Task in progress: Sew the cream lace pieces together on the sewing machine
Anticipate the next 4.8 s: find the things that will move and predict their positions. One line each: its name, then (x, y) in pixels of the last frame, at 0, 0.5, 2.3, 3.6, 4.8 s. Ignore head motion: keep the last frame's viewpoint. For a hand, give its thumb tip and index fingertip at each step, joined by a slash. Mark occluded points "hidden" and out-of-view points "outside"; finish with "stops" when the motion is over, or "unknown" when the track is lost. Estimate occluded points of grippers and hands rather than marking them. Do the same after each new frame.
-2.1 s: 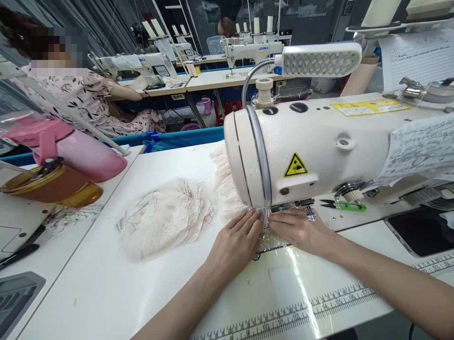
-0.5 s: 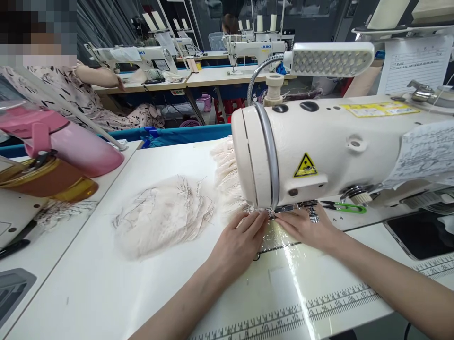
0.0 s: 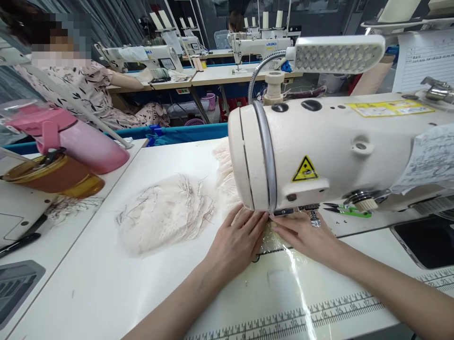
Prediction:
cream lace piece: (267, 230) (265, 228) (238, 204) (238, 204) hidden
cream lace piece: hidden hidden (162, 214) (87, 274) (269, 270)
left hand: (263, 231)/(270, 217) (263, 229)/(267, 215) (169, 222)/(166, 227) unknown
right hand: (278, 227)/(271, 218) (276, 228)/(268, 215) (286, 215)/(287, 211) (288, 215)/(285, 215) (293, 221)/(278, 213)

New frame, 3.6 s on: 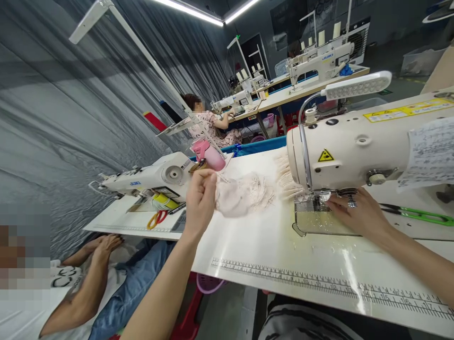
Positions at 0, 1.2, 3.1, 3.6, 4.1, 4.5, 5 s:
cream lace piece: (233, 195) (312, 239) (313, 236) (309, 219) (309, 217) stops
left hand: (214, 175)/(212, 178) (317, 221)/(321, 206) (317, 220)/(319, 203) (327, 266)/(319, 253) (297, 228)/(300, 230) (321, 229)/(317, 228) (310, 225)/(317, 222)
right hand: (330, 201)/(329, 204) (336, 209)/(323, 202) (339, 206)/(323, 202) (337, 210)/(328, 217) (340, 229)/(324, 223) (330, 224)/(328, 227) (326, 224)/(320, 226)

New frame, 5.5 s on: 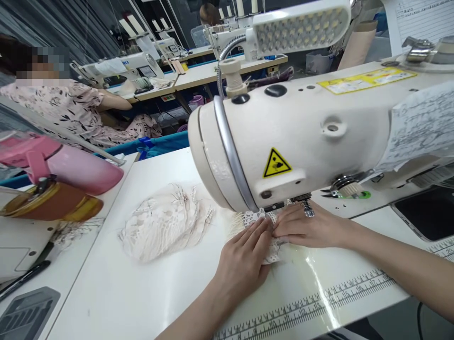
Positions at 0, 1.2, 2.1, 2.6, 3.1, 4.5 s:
left hand: (269, 250)/(275, 231) (253, 246)/(266, 231) (260, 236)/(269, 217) (263, 233)/(270, 215) (262, 233)/(269, 224) (260, 233)/(268, 215)

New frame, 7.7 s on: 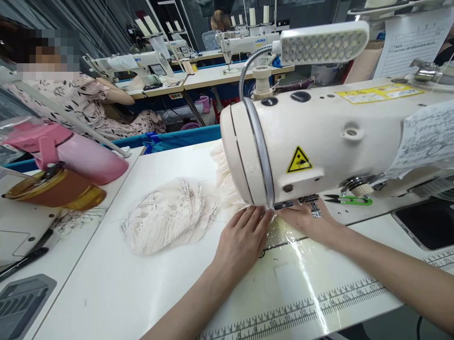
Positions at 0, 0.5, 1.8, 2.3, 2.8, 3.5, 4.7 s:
cream lace piece: (270, 221) (271, 221) (269, 222) (258, 201) (254, 187) (252, 190) hidden
cream lace piece: hidden hidden hidden hidden hidden (151, 231) (292, 290)
left hand: (264, 228)/(273, 212) (264, 230)/(275, 215) (267, 226)/(269, 209) (269, 229)/(266, 209) (253, 175)/(256, 170) (183, 251)/(194, 234) (287, 293)/(295, 281)
right hand: (289, 209)/(277, 212) (283, 218)/(272, 212) (279, 222)/(274, 209) (291, 214)/(281, 211) (293, 208)/(291, 205) (295, 210)/(286, 203) (289, 205)/(280, 205)

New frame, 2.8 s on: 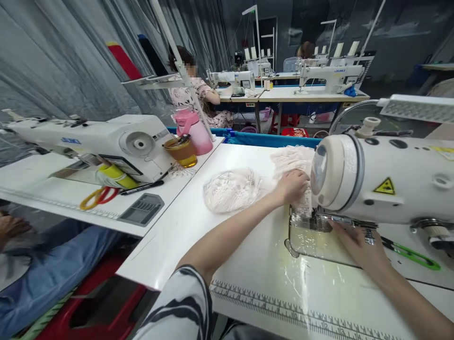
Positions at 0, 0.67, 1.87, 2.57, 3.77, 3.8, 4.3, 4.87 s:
cream lace piece: hidden (233, 194) (325, 289) (312, 272) (308, 250) (308, 250) (308, 249) (307, 241)
left hand: (307, 185)/(309, 181) (246, 217)/(254, 209) (321, 288)/(329, 284) (309, 251)/(321, 237) (307, 234)/(317, 222) (307, 234)/(317, 222) (304, 233)/(317, 221) (298, 284)/(305, 267)
right hand: (339, 226)/(335, 225) (339, 231)/(330, 222) (335, 223)/(325, 219) (332, 243)/(327, 247) (331, 234)/(321, 227) (331, 234)/(321, 228) (332, 233)/(322, 229) (341, 237)/(322, 235)

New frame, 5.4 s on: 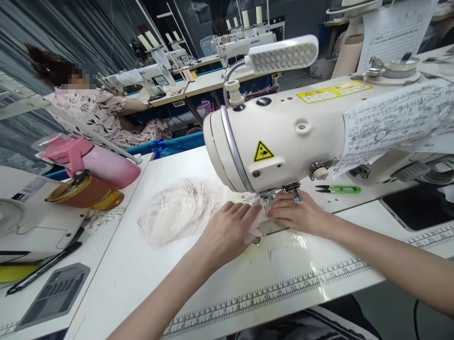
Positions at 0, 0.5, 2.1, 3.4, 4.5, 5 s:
left hand: (256, 223)/(260, 214) (254, 215)/(262, 216) (258, 224)/(268, 204) (254, 225)/(263, 205) (261, 224)/(267, 205) (258, 222)/(268, 208)
right hand: (275, 214)/(270, 217) (274, 212)/(270, 218) (278, 204)/(272, 208) (272, 211)/(267, 216) (278, 202)/(271, 206) (277, 203)/(271, 207)

